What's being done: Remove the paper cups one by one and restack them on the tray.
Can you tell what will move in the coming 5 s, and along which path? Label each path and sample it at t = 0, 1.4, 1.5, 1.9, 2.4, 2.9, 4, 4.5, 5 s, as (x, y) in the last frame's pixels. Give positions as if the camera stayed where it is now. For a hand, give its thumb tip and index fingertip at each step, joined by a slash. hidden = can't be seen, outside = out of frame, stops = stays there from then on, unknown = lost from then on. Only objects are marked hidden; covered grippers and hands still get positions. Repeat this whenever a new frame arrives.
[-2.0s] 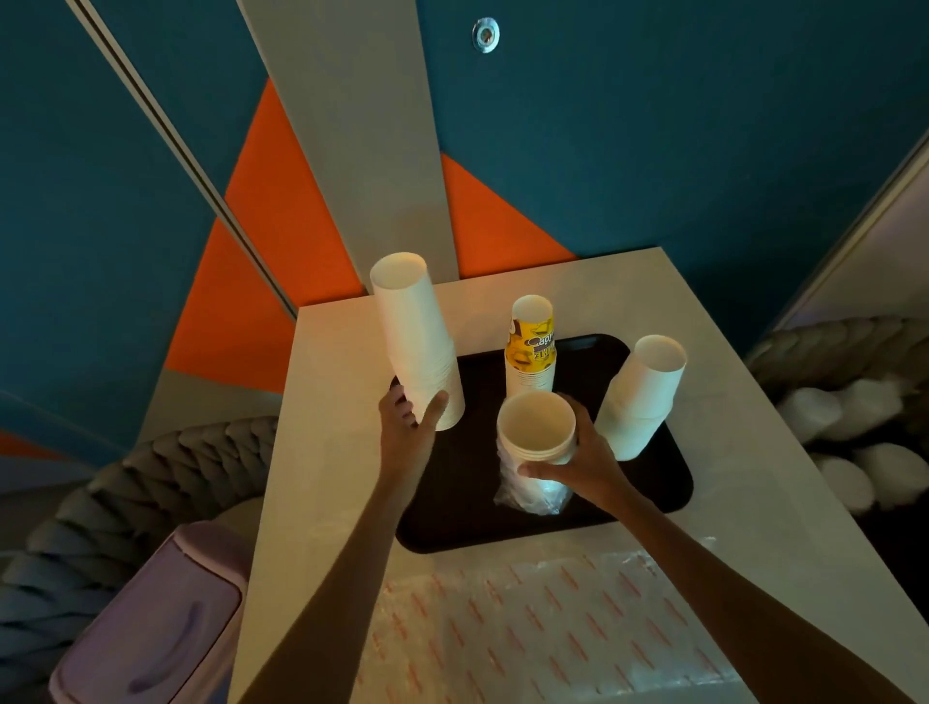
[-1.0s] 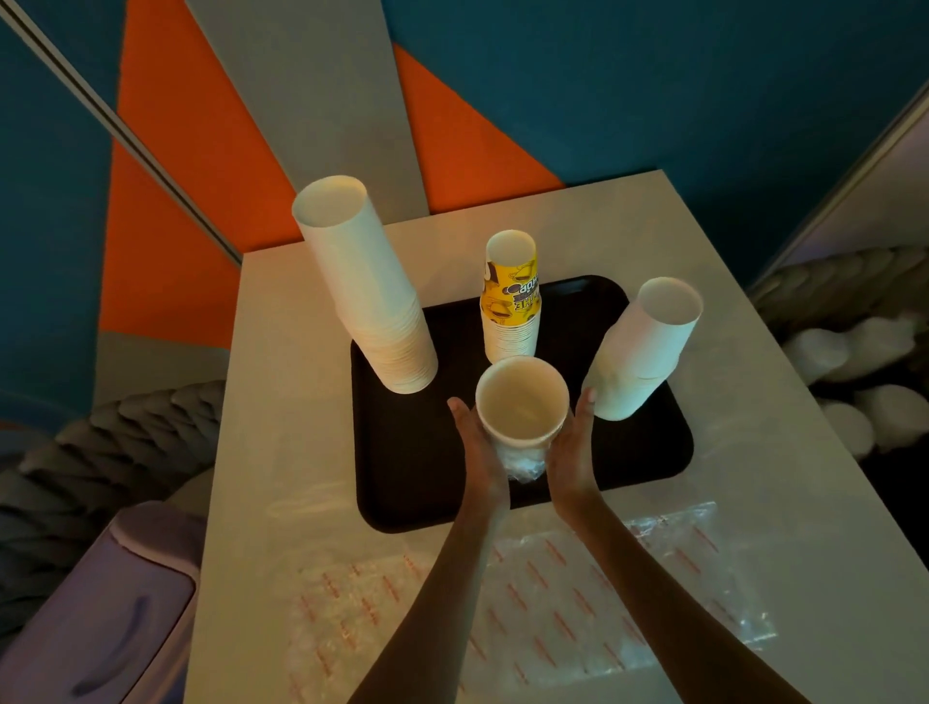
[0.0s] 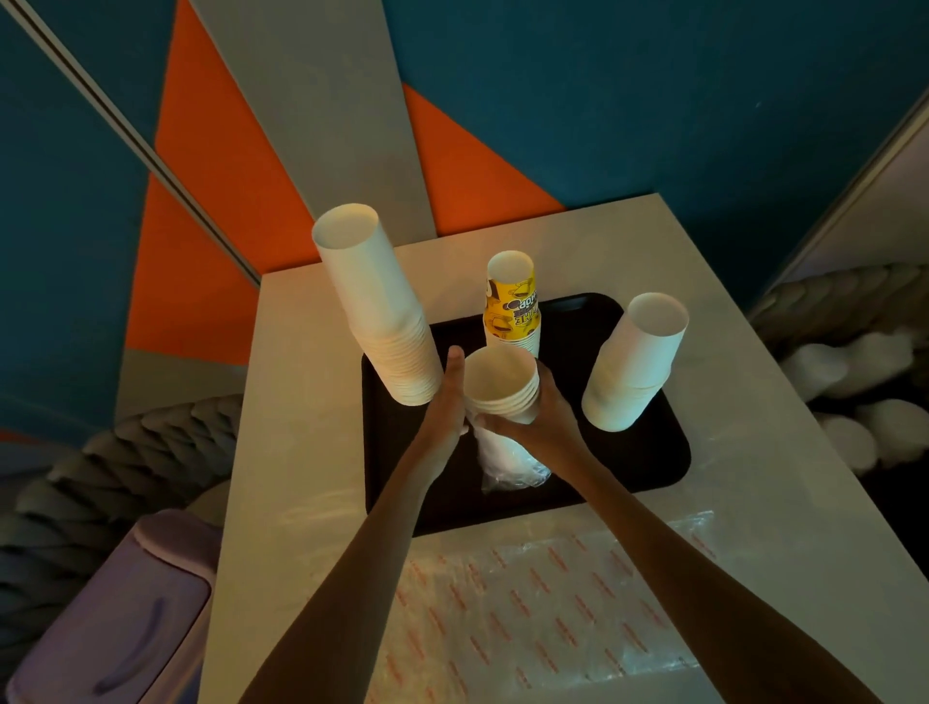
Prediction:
white paper cups: (501, 385) (463, 385) (455, 398) (432, 351) (305, 150) (359, 260) (359, 260) (359, 260) hidden
white paper cups: hidden (514, 436) (515, 433) (514, 425) (514, 426) (511, 424) (477, 397) (410, 428) (308, 196)
left hand: (462, 350)/(491, 362) (445, 401)/(410, 339) (441, 427)/(406, 367) (439, 429)/(416, 366) (378, 234)/(278, 169) (417, 378)/(362, 368) (470, 393)/(436, 331) (362, 428)/(373, 439) (283, 319)/(361, 267)
right hand: (476, 417)/(518, 354) (493, 442)/(529, 363) (494, 442)/(529, 364) (496, 442)/(528, 369) (495, 447)/(527, 374) (493, 446)/(527, 372) (496, 448)/(519, 388) (508, 440)/(522, 390) (517, 424)/(524, 398)

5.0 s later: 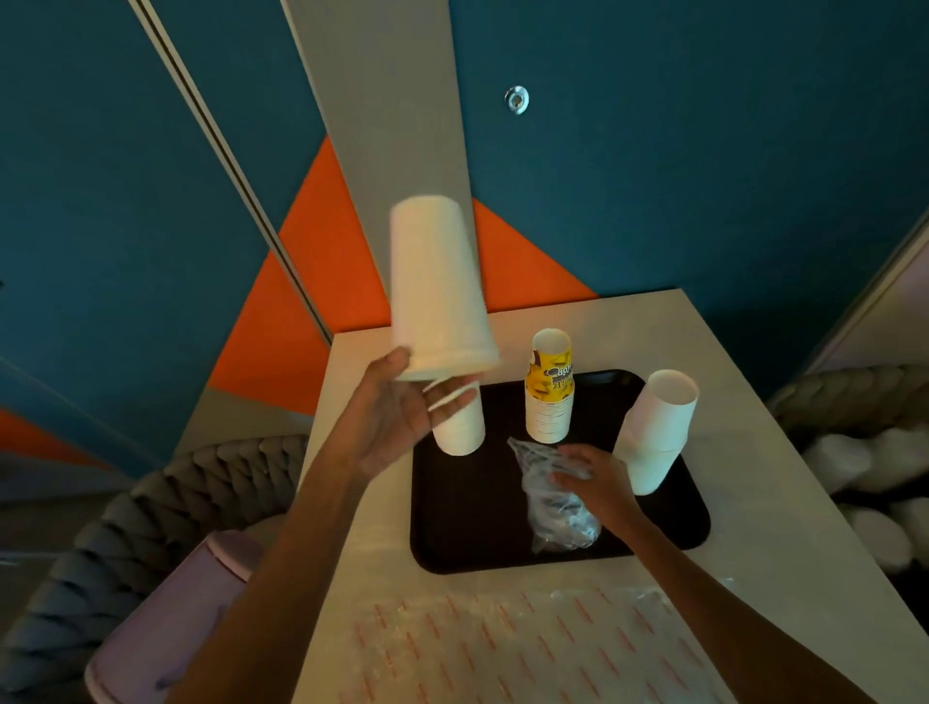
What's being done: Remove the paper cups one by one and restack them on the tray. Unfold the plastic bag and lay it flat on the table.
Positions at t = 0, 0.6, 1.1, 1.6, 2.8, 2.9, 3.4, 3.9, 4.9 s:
white paper cups: (440, 287) (414, 256) (434, 319) stops
clear plastic bag: (556, 501) (559, 499) (557, 497) (559, 498) (592, 542) (588, 538) (566, 566) (534, 577) (567, 541)
left hand: (422, 359)/(452, 332) (451, 313)/(390, 274) (502, 467)/(452, 432) (559, 501)/(537, 456) (493, 450)/(497, 455) (471, 444)/(475, 447) (521, 489)/(519, 485) (489, 470)/(499, 450) (486, 425)/(482, 455)
right hand: (551, 473)/(557, 452) (557, 477)/(559, 454) (561, 456)/(565, 441) (576, 440)/(573, 430) (596, 487)/(601, 496) (597, 488)/(600, 494) (570, 501)/(572, 507) (547, 512)/(548, 521) (565, 528)/(567, 511)

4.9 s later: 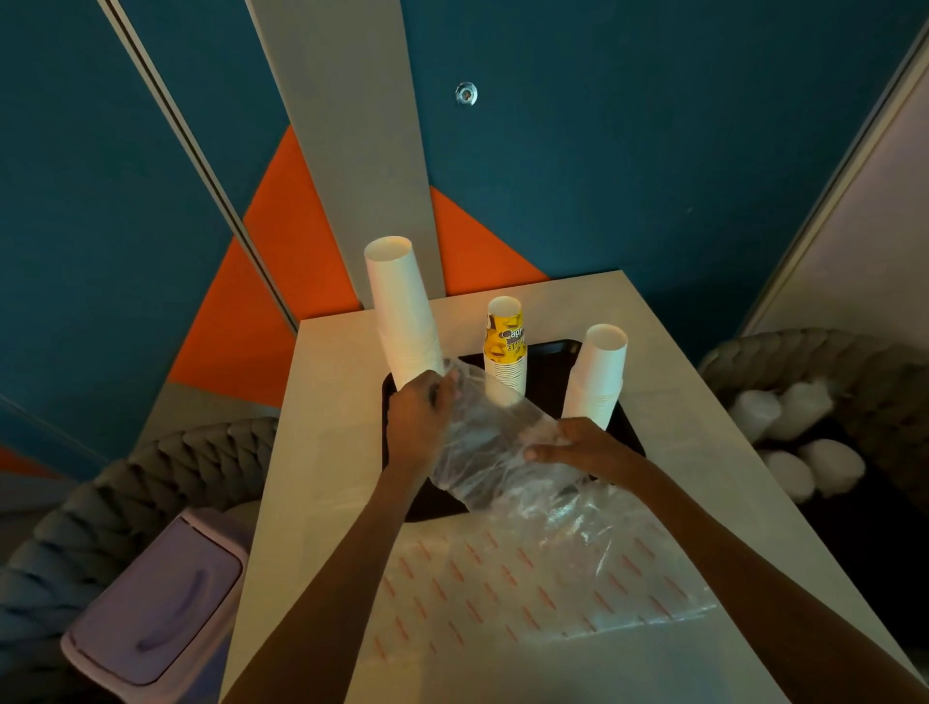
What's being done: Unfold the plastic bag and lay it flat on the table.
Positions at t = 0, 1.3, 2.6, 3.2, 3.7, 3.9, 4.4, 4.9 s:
clear plastic bag: (520, 464) (515, 461) (476, 469) (463, 436) (491, 434) (498, 445) (504, 450) (503, 465)
left hand: (447, 369)/(445, 398) (352, 388)/(360, 398) (416, 461)/(419, 453) (406, 347)/(409, 374) (402, 319)/(411, 320) (385, 312)/(392, 318) (483, 308)/(479, 321) (397, 313)/(415, 337)
right hand: (518, 454)/(520, 443) (545, 444)/(550, 450) (520, 425)/(521, 434) (510, 341)/(507, 332) (549, 287)/(544, 297) (542, 286)/(541, 296) (503, 312)/(503, 316) (541, 378)/(536, 415)

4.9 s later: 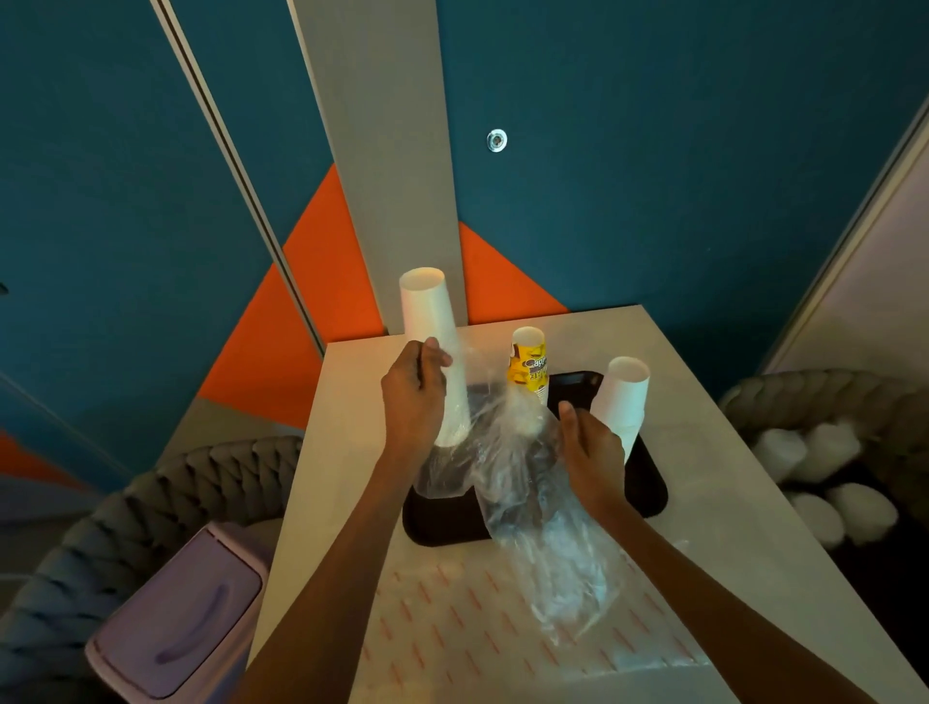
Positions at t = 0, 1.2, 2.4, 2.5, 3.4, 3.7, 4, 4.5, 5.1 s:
clear plastic bag: (528, 491) (580, 499) (548, 505) (549, 510) (552, 580) (548, 613) (546, 622) (541, 617) (540, 625)
left hand: (432, 340)/(448, 363) (433, 367)/(420, 369) (409, 367)/(416, 387) (405, 375)/(413, 395) (376, 497)/(374, 506) (367, 553)/(360, 564) (355, 575)/(346, 585) (354, 590)/(334, 579) (406, 617)/(400, 583)
right hand: (566, 407)/(560, 443) (448, 503)/(474, 427) (573, 454)/(578, 477) (572, 458)/(583, 484) (556, 495)/(580, 515) (539, 525)/(561, 537) (518, 532)/(539, 544) (432, 598)/(437, 577) (429, 603)/(439, 570)

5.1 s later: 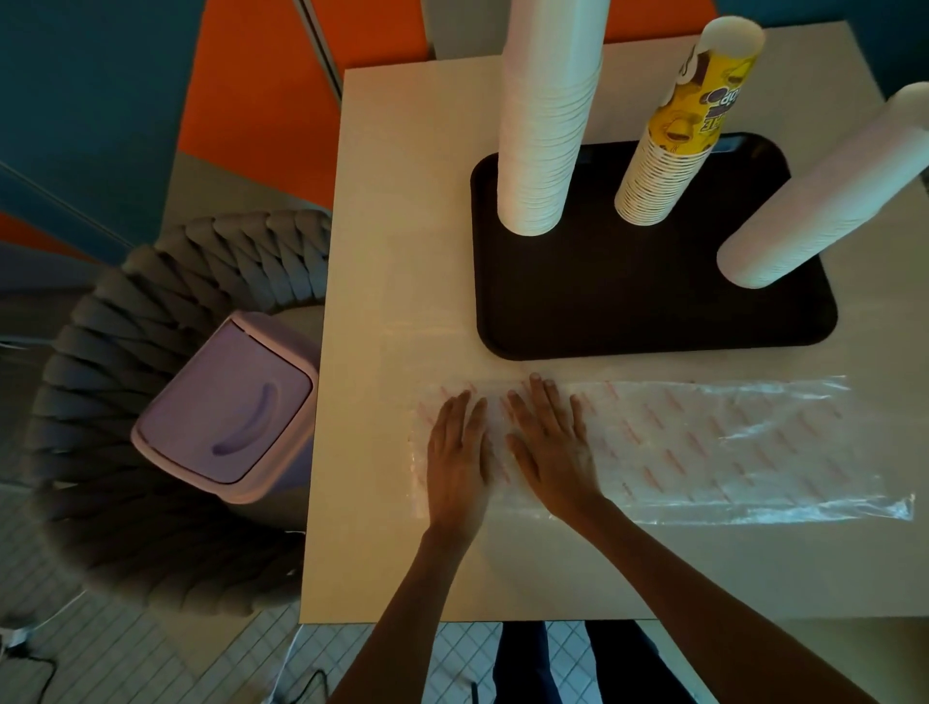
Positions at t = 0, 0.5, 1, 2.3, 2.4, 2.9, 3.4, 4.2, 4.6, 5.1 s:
left hand: (490, 433)/(480, 397) (502, 438)/(476, 393) (536, 428)/(513, 387) (718, 440)/(686, 391) (725, 440)/(686, 391) (775, 445)/(728, 399) (850, 405)/(826, 371) outside outside outside/(897, 336)
right hand: (516, 421)/(522, 384) (524, 434)/(530, 391) (612, 428)/(617, 387) (777, 431)/(762, 390) (794, 430)/(780, 389) (801, 432)/(798, 390) (895, 392)/(879, 381) outside outside outside

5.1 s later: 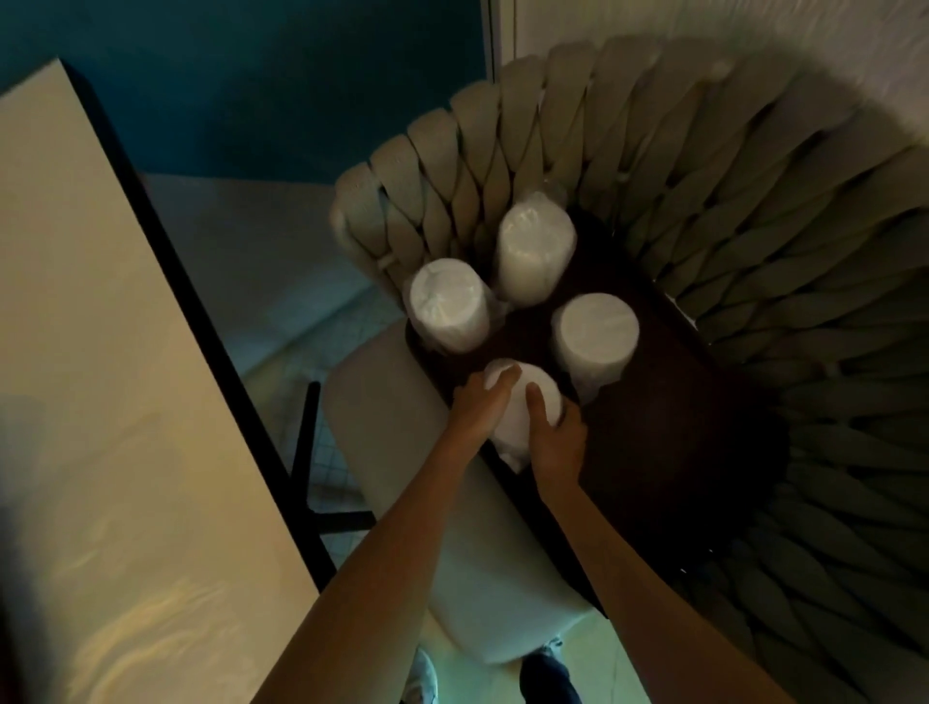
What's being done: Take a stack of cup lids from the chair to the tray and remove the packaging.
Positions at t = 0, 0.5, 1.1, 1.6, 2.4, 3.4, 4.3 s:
plastic-wrapped stack of white cup lids: (523, 406) (489, 357) hidden hidden hidden hidden hidden
left hand: (513, 364)/(493, 372) (471, 319)/(441, 307) unknown
right hand: (533, 382)/(555, 390) (489, 309)/(547, 296) unknown

